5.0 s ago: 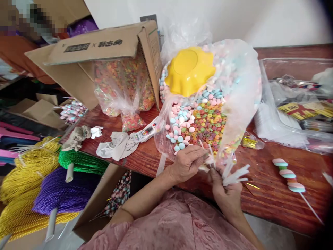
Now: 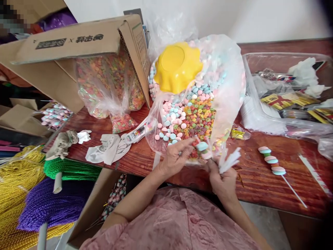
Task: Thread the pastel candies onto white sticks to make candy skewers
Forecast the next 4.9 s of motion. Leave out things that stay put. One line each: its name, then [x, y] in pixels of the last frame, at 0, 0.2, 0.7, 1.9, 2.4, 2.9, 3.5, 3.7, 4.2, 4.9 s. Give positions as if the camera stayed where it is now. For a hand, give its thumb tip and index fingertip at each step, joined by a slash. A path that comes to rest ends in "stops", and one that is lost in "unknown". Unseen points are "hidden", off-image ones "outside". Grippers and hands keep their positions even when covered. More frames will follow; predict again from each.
bundle of white sticks: [227, 162] [245, 158] [218, 166] [202, 170] [210, 165] [228, 161] [227, 170] [228, 170] [213, 173] [207, 172]
white skewer stick with pink candy: [207, 154] [219, 153] [197, 160] [191, 162] [191, 158] [207, 155] [205, 159] [206, 160] [196, 164] [192, 164]
green candy ring: [204, 151] [218, 149] [195, 156] [189, 158] [189, 155] [205, 151] [203, 156] [204, 157] [193, 160] [189, 161]
blue pastel candy: [202, 147] [217, 144] [191, 152] [186, 154] [186, 150] [202, 146] [199, 151] [201, 152] [189, 157] [185, 157]
green candy ring: hidden hidden [178, 133] [182, 147] [183, 147] [200, 142] [196, 146] [198, 147] [185, 152] [181, 152]
left hand: [190, 146]/[192, 139] [176, 128]/[178, 126] [182, 135]/[178, 134] [183, 151]/[186, 146] [189, 152]/[188, 144] [164, 138]/[166, 133] [160, 136]/[162, 139] [158, 140]/[159, 144] [160, 136]/[161, 132] [162, 140]/[164, 137]
right hand: [208, 160]/[208, 168] [218, 158]/[218, 167] [202, 167]/[204, 177] [200, 173]/[195, 177] [194, 167]/[196, 178] [206, 161]/[207, 169] [206, 167]/[205, 172] [207, 169]/[207, 177] [202, 175]/[203, 181] [199, 174]/[192, 170]

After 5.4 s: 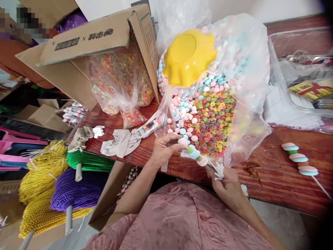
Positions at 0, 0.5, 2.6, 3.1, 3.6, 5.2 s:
bundle of white sticks: [219, 171] [226, 171] hidden hidden [271, 180] [211, 168]
white skewer stick with pink candy: [202, 160] [203, 160] [297, 165] stops
white skewer stick: hidden hidden hidden hidden [246, 160] [198, 157]
green candy ring: [199, 158] [200, 156] [290, 161] stops
blue pastel candy: [195, 154] [195, 152] [283, 156] stops
green candy ring: [190, 149] [191, 147] [276, 151] stops
blue and pink pastel candy: [183, 143] [185, 142] [270, 147] stops
left hand: [187, 147]/[184, 139] [189, 145]/[189, 139] [175, 136]/[179, 135] [169, 122]/[170, 124] [175, 119]/[177, 118] [191, 145]/[192, 145]

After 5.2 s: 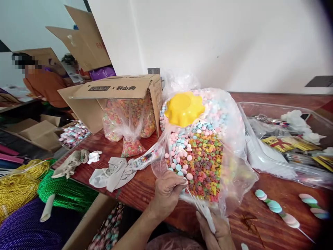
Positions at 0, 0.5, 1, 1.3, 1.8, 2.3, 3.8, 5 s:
bundle of white sticks: [207, 215] [212, 212] [217, 210] [243, 211] [244, 211] [243, 212] [246, 216] [220, 210]
white skewer stick: [194, 199] [195, 199] [197, 195] [220, 194] [221, 195] [221, 196] [227, 200] [207, 198]
blue pastel candy: [184, 183] [188, 181] [201, 201] [221, 197] [223, 197] [223, 198] [229, 202] [208, 200]
red candy ring: hidden hidden hidden hidden hidden [199, 173] hidden [199, 187]
left hand: [186, 184]/[188, 185] [189, 186]/[191, 174] [201, 211]/[207, 202] [185, 170]/[187, 168] [188, 168]/[188, 168] [200, 174]/[198, 178] [211, 195]/[207, 197] [198, 185]/[193, 182]
right hand: [198, 217]/[190, 211] [197, 209]/[191, 204] [200, 208]/[201, 223] [219, 203]/[214, 208] [221, 204]/[220, 217] [220, 207]/[222, 226] [228, 214]/[223, 213] [210, 210]/[218, 230]

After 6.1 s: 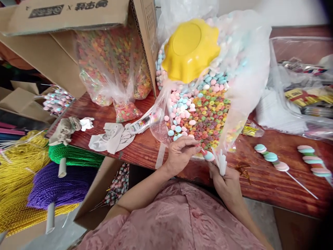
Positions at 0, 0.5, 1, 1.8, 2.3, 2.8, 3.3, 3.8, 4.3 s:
bundle of white sticks: [221, 163] [222, 162] [240, 160] [244, 168] [243, 168] [241, 169] [225, 162] [215, 164] [211, 162]
white skewer stick: [208, 156] [207, 153] [220, 151] [225, 156] [224, 156] [221, 157] [213, 153] [205, 154] [202, 153]
blue pastel candy: [209, 156] [208, 156] [221, 152] [226, 158] [225, 158] [222, 159] [214, 155] hidden hidden
red candy ring: [202, 149] [206, 152] [218, 148] [222, 153] [221, 153] [219, 154] [211, 150] [203, 152] hidden
pink pastel candy: hidden hidden hidden hidden hidden [199, 121] [204, 138] [195, 140] [195, 142]
left hand: [203, 149]/[201, 146] [209, 159]/[213, 154] [185, 117]/[190, 119] [192, 124]/[193, 125] [196, 125]/[194, 129] [199, 120]/[202, 121] [210, 146]/[206, 134] [199, 143]/[196, 133] [198, 146]/[199, 140]
right hand: [209, 165]/[211, 176] [204, 164]/[209, 176] [217, 158]/[217, 169] [221, 164]/[222, 176] [222, 164]/[221, 175] [220, 164]/[219, 176] [214, 162]/[216, 174] [211, 165]/[207, 171] [209, 165]/[205, 170]

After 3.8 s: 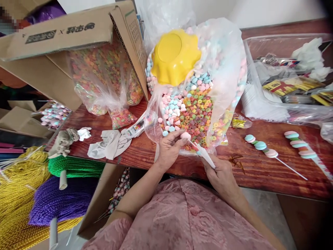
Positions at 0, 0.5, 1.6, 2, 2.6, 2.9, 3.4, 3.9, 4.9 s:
bundle of white sticks: [207, 158] [204, 156] [234, 157] [249, 155] [240, 158] [231, 157] [216, 154] [208, 156] [210, 154]
white skewer stick: [198, 149] [195, 149] [215, 152] [227, 148] [221, 149] [215, 149] [203, 148] stops
blue pastel candy: hidden hidden [216, 152] [227, 148] [221, 149] [215, 150] [204, 148] [202, 150] [204, 147]
red candy ring: [196, 148] hidden [213, 148] [226, 143] [219, 145] [212, 145] [200, 144] hidden hidden
pink pastel candy: [185, 137] [186, 139] [211, 144] [224, 138] [215, 141] [208, 141] [196, 140] stops
red candy ring: hidden hidden hidden hidden hidden [190, 129] [176, 131] [188, 137] [190, 136]
left hand: [189, 140]/[186, 131] [189, 143]/[189, 136] [179, 146]/[181, 136] [193, 137]/[193, 139] [191, 134]/[194, 135] [191, 131]/[193, 130] [176, 132]/[175, 128] [188, 136]/[187, 133] [190, 135]/[189, 134]
right hand: [204, 159]/[201, 165] [202, 159]/[199, 165] [211, 158]/[213, 168] [222, 155]/[217, 156] [221, 157]/[215, 163] [216, 158]/[216, 169] [205, 157]/[210, 169] [208, 158]/[203, 164] [212, 158]/[202, 152]

